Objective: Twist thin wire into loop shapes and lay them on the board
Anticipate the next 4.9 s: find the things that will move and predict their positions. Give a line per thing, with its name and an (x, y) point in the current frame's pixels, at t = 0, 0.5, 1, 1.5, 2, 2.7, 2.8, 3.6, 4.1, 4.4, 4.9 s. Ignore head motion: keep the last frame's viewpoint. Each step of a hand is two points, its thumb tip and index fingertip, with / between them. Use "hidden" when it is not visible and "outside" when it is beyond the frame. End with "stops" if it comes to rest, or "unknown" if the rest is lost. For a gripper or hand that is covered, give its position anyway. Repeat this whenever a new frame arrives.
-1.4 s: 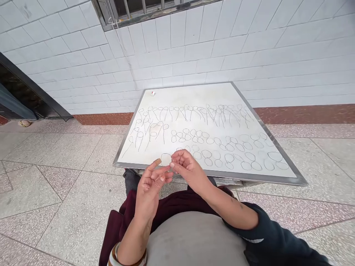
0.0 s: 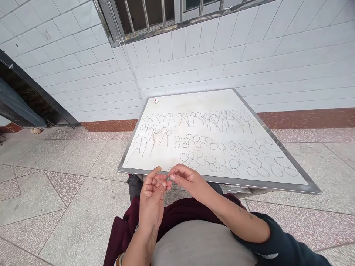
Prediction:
thin wire loop with twisted stem: (168, 177) (168, 177) (179, 162) (184, 160) (170, 173) (166, 174) (166, 174) (166, 173) (160, 173) (155, 171) (142, 172)
left hand: (165, 182)/(159, 169) (166, 181)/(162, 168) (161, 184)/(154, 167) (166, 200)/(158, 183) (166, 180)/(159, 165) (168, 180)/(160, 167) (167, 179)/(159, 167) (168, 178)/(165, 168) (161, 176)/(154, 165) (157, 177)/(148, 165) (145, 176)/(132, 166)
right hand: (171, 175)/(170, 178) (170, 178)/(170, 180) (178, 166)/(177, 169) (183, 162)/(182, 164) (173, 176)/(171, 175) (171, 177)/(171, 178) (172, 176)/(171, 177) (171, 173)/(170, 177) (164, 182)/(166, 182) (162, 182)/(161, 186) (161, 187)/(158, 189)

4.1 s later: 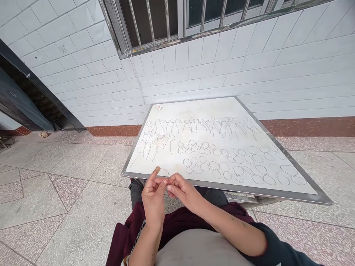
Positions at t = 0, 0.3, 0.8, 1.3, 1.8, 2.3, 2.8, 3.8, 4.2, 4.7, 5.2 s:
thin wire loop with twisted stem: (164, 177) (159, 174) (147, 176) (135, 176) (144, 180) (145, 180) (154, 182) (139, 186) (143, 190) (154, 187) (149, 163)
left hand: (166, 180)/(158, 169) (161, 180)/(152, 169) (149, 179)/(137, 169) (135, 178)/(121, 170) (145, 182)/(132, 172) (147, 183)/(132, 173) (160, 185)/(145, 174) (137, 187)/(125, 178) (142, 192)/(133, 179) (156, 196)/(148, 179) (152, 195)/(156, 190)
right hand: (168, 185)/(170, 186) (166, 185)/(164, 190) (165, 191)/(162, 194) (166, 196)/(165, 200) (166, 196)/(164, 196) (169, 199)/(170, 204) (164, 193)/(165, 197) (171, 203)/(171, 211) (171, 196)/(167, 193) (156, 184)/(158, 185) (150, 165)/(150, 165)

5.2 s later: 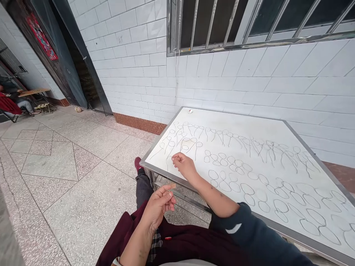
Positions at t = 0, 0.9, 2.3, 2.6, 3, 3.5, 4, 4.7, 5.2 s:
thin wire loop with twisted stem: (172, 158) (162, 155) stops
thin wire loop with twisted stem: (215, 177) (215, 177) (215, 177) (215, 177) (212, 174) (199, 172) (196, 175) (194, 178) (194, 177)
left hand: (173, 190)/(175, 187) (156, 171)/(158, 177) (182, 198)/(179, 198) (189, 195)/(186, 193) (199, 181)/(195, 174) (194, 181)/(187, 172) (195, 185)/(187, 174) (196, 187)/(188, 173) (198, 186)/(189, 173)
right hand: (173, 160)/(173, 161) (168, 155)/(167, 155) (218, 176)/(212, 177) (218, 175)/(212, 175) (212, 176)/(212, 178) (202, 180)/(202, 184) (206, 184)/(205, 189) (202, 189)/(197, 188) (201, 186)/(200, 187)

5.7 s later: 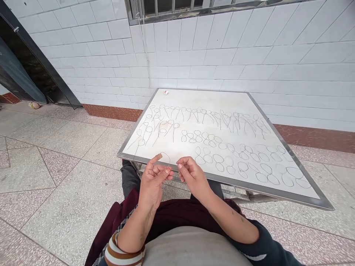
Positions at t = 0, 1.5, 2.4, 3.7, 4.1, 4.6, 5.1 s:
thin wire loop with twisted stem: (166, 161) (153, 162) (163, 167) (164, 170) (166, 170) stops
left hand: (169, 168)/(161, 155) (157, 166)/(149, 157) (167, 169)/(161, 159) (167, 169)/(164, 162) (169, 169)/(167, 165) (170, 172)/(168, 165) (171, 173)/(169, 166)
right hand: (179, 165)/(178, 165) (171, 188)/(159, 178) (171, 176)/(166, 167) (173, 176)/(166, 174) (173, 176)/(168, 174) stops

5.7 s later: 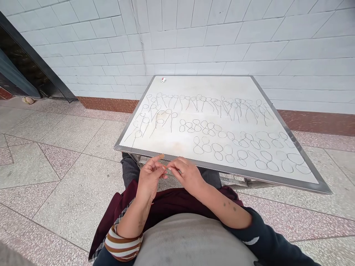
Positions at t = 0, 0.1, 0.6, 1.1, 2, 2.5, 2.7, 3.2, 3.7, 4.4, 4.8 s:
thin wire loop with twisted stem: (164, 164) (163, 164) (162, 169) (162, 169) (158, 171) (154, 169) (147, 167) (160, 172) (162, 173) (160, 174) (159, 174)
left hand: (167, 167)/(164, 156) (166, 167)/(163, 156) (164, 171)/(161, 159) (164, 171)/(160, 160) (159, 172)/(156, 159) (153, 170)/(151, 157) (148, 169)/(144, 156) (162, 173)/(158, 159) (164, 175)/(161, 161) (162, 176)/(160, 162) (160, 177)/(158, 162)
right hand: (172, 167)/(168, 169) (171, 169)/(167, 170) (174, 172)/(165, 172) (176, 173)/(168, 173) (180, 173)/(172, 173) (189, 168)/(183, 169) (200, 162)/(194, 162) (174, 177)/(167, 177) (177, 177)/(169, 178) (186, 178)/(179, 179) (193, 177)/(186, 177)

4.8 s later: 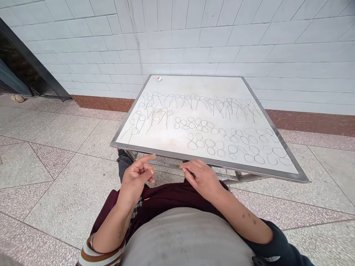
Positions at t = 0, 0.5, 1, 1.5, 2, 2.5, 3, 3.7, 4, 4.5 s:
thin wire loop with twisted stem: (155, 167) (156, 167) (158, 169) (159, 163) (159, 155) (146, 150) (161, 151) (146, 132) stops
left hand: (156, 169)/(154, 156) (157, 169)/(155, 156) (159, 172)/(159, 159) (158, 160)/(152, 139) (162, 157)/(164, 153) (152, 155)/(155, 152) (161, 168)/(164, 165) unknown
right hand: (187, 169)/(181, 169) (171, 174)/(166, 172) (174, 175)/(168, 177) (174, 173)/(170, 173) (168, 169)/(163, 166) (160, 185)/(160, 191) (160, 148)/(162, 152) (148, 127)/(148, 129) (149, 130)/(148, 128) (152, 129)/(148, 128)

